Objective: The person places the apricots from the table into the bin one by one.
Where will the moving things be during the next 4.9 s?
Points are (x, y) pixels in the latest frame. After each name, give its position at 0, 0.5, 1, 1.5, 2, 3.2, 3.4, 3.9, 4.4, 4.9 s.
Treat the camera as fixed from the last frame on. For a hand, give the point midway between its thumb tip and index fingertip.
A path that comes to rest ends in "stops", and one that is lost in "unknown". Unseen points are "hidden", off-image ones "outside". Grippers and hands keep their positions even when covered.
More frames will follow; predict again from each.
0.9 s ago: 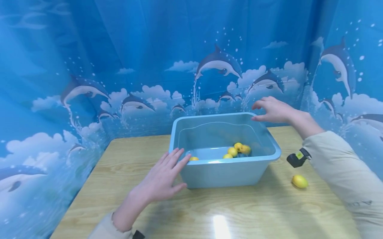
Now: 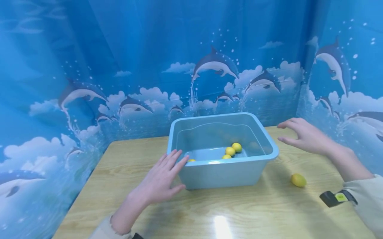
yellow apricot: (298, 181) (298, 181) (298, 181) (298, 181) (298, 180) (299, 159) (299, 154) (297, 143) (291, 131) (282, 120)
right hand: (278, 134) (288, 149) (294, 165) (297, 175) (296, 181) (297, 160) (297, 156) (294, 143) (289, 132) (279, 119)

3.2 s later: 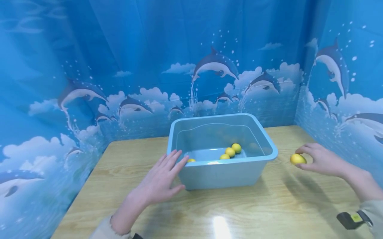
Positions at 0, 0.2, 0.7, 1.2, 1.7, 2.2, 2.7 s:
yellow apricot: (298, 160) (299, 155) (296, 143) (291, 132) (281, 120) (269, 113) (256, 111)
right hand: (296, 161) (296, 156) (294, 144) (288, 132) (279, 120) (266, 113) (253, 112)

